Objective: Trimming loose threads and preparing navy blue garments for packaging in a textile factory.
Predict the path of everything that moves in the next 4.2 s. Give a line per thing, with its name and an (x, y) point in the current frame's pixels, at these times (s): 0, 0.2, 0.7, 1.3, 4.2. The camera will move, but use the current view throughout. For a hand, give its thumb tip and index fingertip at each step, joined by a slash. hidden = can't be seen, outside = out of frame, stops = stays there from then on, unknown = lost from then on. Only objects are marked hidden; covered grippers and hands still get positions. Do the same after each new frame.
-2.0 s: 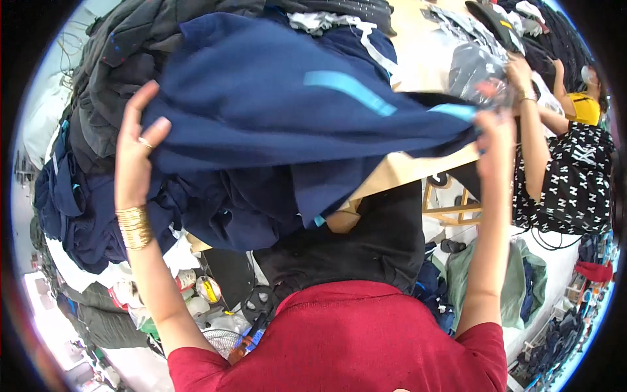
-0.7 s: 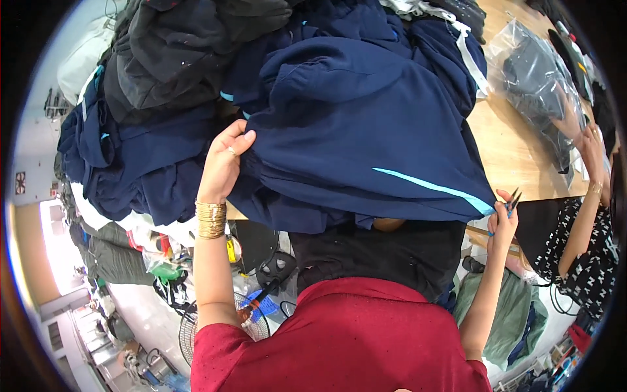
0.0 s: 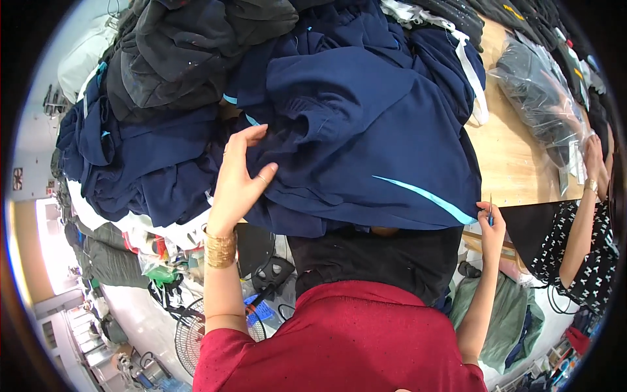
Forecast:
blue-handled thread snips: (491, 215) (499, 206) (415, 170) (477, 348) hidden
left hand: (274, 166)/(264, 131) (298, 165)/(265, 125) (335, 151)/(329, 116) (342, 163)/(325, 118) outside
right hand: (481, 214)/(480, 206) (491, 204)/(492, 195) (386, 165)/(386, 151) outside unknown

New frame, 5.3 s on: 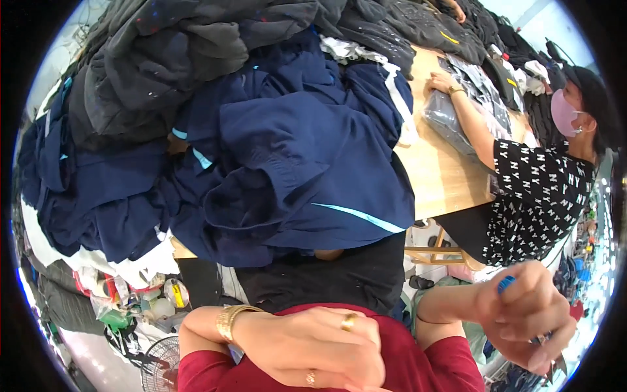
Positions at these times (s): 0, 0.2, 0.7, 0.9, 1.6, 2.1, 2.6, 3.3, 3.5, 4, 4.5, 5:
navy pants with light blue stripe: (309, 174) (309, 174) (309, 174) (309, 174) (288, 153) (284, 152) (287, 157) (292, 161) (294, 161) (296, 160) (303, 157) (301, 155)
blue-handled thread snips: (529, 318) (531, 280) (395, 186) (368, 168) (346, 168) (326, 164) (331, 165) (324, 161) (322, 160) (395, 166) (344, 157) (345, 179)
left hand: (358, 390)/outside outside (330, 289)/(349, 282) (285, 157)/(291, 140) (290, 142)/(283, 136) (293, 140)/(287, 135) (288, 144)/(285, 139) (295, 144)/(288, 141) (296, 143)/(289, 140) (225, 204)/(228, 196) (297, 165)/(304, 161) (294, 169)/(301, 162)
right hand: (544, 373)/(532, 362) (484, 270)/(475, 260) (365, 185)/(366, 178) (343, 172)/(346, 163) (329, 175)/(343, 163) (315, 168)/(331, 160) (324, 171)/(338, 163) (313, 165)/(333, 161) (312, 164)/(331, 161) (372, 162)/(376, 153) (318, 162)/(321, 155) (324, 185)/(340, 169)

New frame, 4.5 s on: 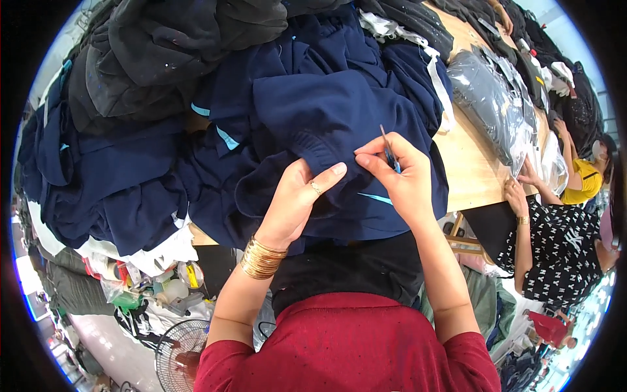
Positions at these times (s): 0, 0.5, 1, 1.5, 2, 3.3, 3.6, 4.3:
navy pants with light blue stripe: (345, 152) (345, 151) (346, 152) (338, 158) (338, 159) (325, 173) (319, 192) (330, 139)
blue-handled thread snips: (391, 155) (392, 181) (381, 178) (397, 166) (403, 174) (426, 150) (443, 159) (473, 213)
left hand: (339, 162)/(345, 156) (338, 167)/(344, 158) (339, 170)/(346, 162) (322, 167)/(340, 155) (307, 172)/(302, 132) (209, 177)/(199, 153) (148, 213)/(150, 184) (202, 155)/(192, 134)
right hand: (362, 158)/(364, 150) (370, 187)/(386, 168) (365, 181)/(382, 169) (363, 173)/(366, 163) (378, 180)/(374, 177) (409, 154)/(406, 139) (431, 168)/(422, 157) (462, 204)/(460, 201)

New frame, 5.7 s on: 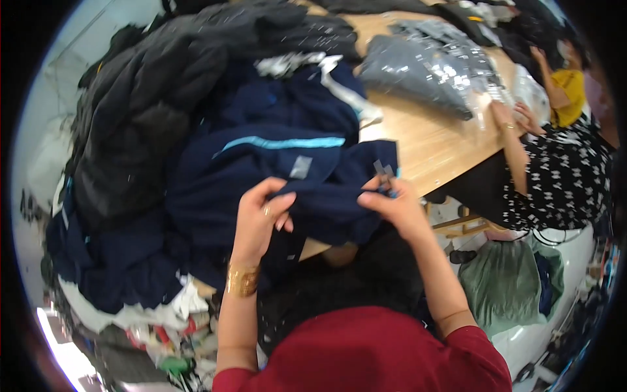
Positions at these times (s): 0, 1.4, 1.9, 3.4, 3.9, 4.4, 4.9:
navy pants with light blue stripe: (289, 181) (269, 198) (262, 200) (299, 178) (293, 180) stops
blue-handled thread snips: (386, 182) (345, 145) (343, 149) (305, 219) (306, 227) (308, 227) (298, 212)
left hand: (293, 195)/(292, 193) (210, 187)/(217, 182) (202, 194)/(208, 187) (306, 229)/(293, 211) (315, 248)/(307, 231) (308, 241)/(302, 228) (282, 245)/(283, 234)
right hand: (360, 198)/(364, 194) (323, 156)/(323, 153) (317, 160)/(317, 157) (299, 225)/(295, 215) (305, 235)/(297, 224) (307, 234)/(295, 219) (304, 211)/(296, 200)

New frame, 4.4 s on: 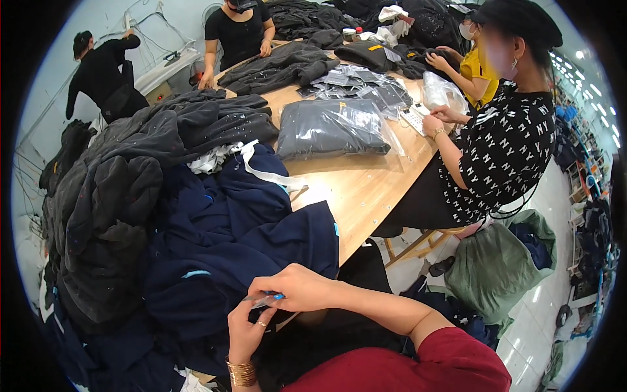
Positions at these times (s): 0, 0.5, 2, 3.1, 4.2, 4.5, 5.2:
navy pants with light blue stripe: (245, 261) (243, 259) (246, 257) (207, 294) (199, 307) stops
blue-handled thread snips: (268, 298) (254, 288) (298, 283) (274, 317) (264, 318) (261, 319) (259, 323)
left hand: (276, 310)/(267, 301) (252, 319)/(251, 310) (180, 306)/(187, 304) (217, 306)/(225, 311) (205, 307)/(217, 299) (211, 309)/(219, 296) (211, 312)/(215, 296)
right hand: (270, 304)/(255, 294) (260, 285)/(249, 277) (291, 292)/(285, 299) (265, 321)/(262, 332) (248, 314)/(253, 320) (243, 315)/(243, 311) (242, 320)/(241, 314)

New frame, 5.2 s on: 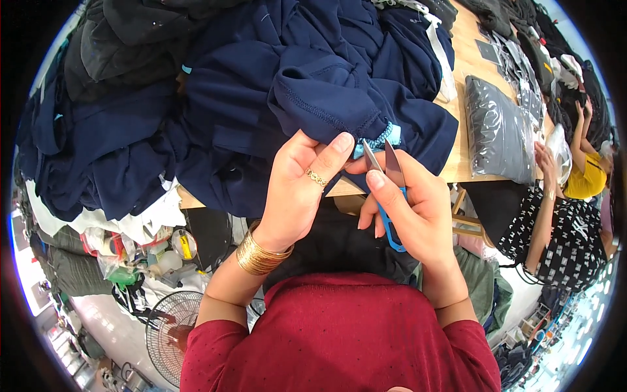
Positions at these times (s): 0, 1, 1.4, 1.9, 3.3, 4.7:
navy pants with light blue stripe: (318, 110) (326, 106) (325, 107) (328, 109) (337, 111) (336, 111)
left hand: (337, 136)/(352, 119) (357, 137)/(358, 117) (357, 140)/(359, 124) (357, 144)/(357, 125) (355, 150)/(356, 120) (353, 138)/(360, 118)

